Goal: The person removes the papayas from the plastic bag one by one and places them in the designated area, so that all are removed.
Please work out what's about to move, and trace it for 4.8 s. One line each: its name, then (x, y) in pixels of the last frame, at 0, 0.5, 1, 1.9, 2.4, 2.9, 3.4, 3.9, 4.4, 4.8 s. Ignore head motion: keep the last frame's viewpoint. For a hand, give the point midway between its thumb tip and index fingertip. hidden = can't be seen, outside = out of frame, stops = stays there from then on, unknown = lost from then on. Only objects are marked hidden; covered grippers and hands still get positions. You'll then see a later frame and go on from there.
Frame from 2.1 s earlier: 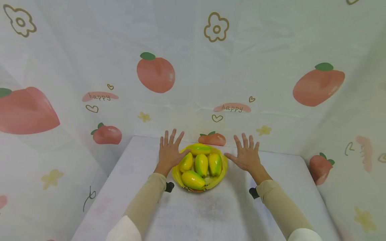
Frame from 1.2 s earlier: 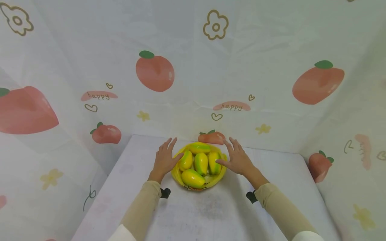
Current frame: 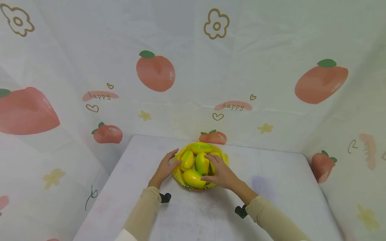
yellow-green papaya: (194, 179) (194, 179) (194, 179) (193, 178) (193, 178) (193, 177) (195, 173) (203, 164) (213, 157) (222, 154)
right hand: (201, 169) (197, 173) (195, 178) (192, 180) (193, 180) (194, 179) (197, 174) (204, 166) (215, 159) (224, 155)

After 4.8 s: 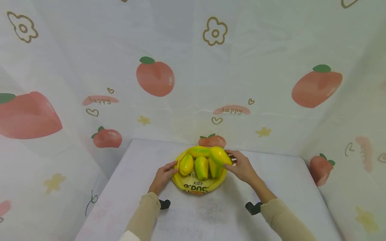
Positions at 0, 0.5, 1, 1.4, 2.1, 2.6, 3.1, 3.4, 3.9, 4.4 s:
yellow-green papaya: (221, 157) (230, 157) (238, 159) (243, 160) (246, 164) (246, 164) (243, 166) stops
right hand: (223, 159) (233, 159) (241, 160) (246, 162) (249, 166) (249, 167) (248, 167) (247, 165) (243, 159) (237, 157)

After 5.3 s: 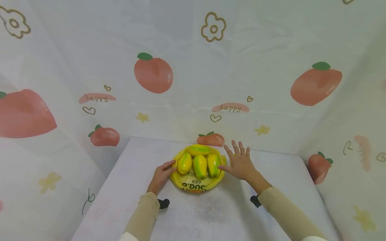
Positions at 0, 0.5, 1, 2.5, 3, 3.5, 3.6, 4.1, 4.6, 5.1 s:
yellow-green papaya: (200, 167) (200, 167) (200, 167) (198, 167) (197, 167) (197, 164) (197, 163) (202, 163) (210, 161) (221, 158)
right hand: (220, 157) (212, 158) (203, 163) (194, 170) (194, 169) (193, 164) (194, 164) (199, 162) (206, 161) (218, 158)

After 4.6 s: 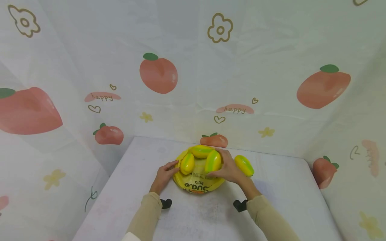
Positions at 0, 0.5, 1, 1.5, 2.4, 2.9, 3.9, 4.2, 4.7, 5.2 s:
yellow-green papaya: (213, 163) (224, 160) (235, 158) (247, 159) (267, 163) (270, 169) (265, 172) (266, 172) (266, 174) (268, 180)
right hand: (209, 162) (222, 160) (234, 157) (247, 158) (267, 163) (270, 170) (266, 172) (265, 172) (267, 171) (266, 164)

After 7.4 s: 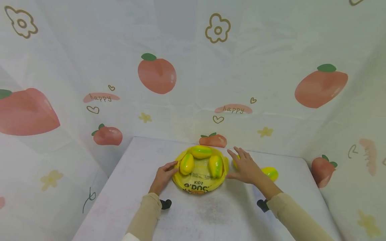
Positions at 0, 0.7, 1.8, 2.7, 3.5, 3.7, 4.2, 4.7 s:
yellow-green papaya: (215, 167) (215, 167) (213, 166) (211, 163) (210, 157) (212, 156) (221, 156) (234, 157)
right hand: (226, 165) (216, 166) (210, 168) (207, 166) (205, 159) (207, 159) (217, 157) (231, 157)

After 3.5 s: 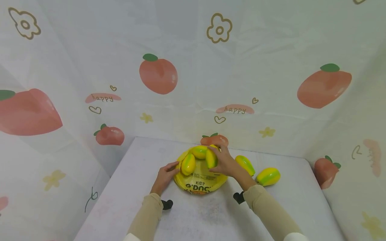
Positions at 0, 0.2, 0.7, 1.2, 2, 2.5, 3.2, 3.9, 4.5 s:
yellow-green papaya: (212, 157) (213, 157) (223, 157) (236, 157) (259, 159) (275, 162) (292, 172) (289, 182) (283, 183)
right hand: (207, 160) (208, 159) (218, 158) (233, 157) (258, 159) (275, 161) (291, 171) (289, 181) (283, 182)

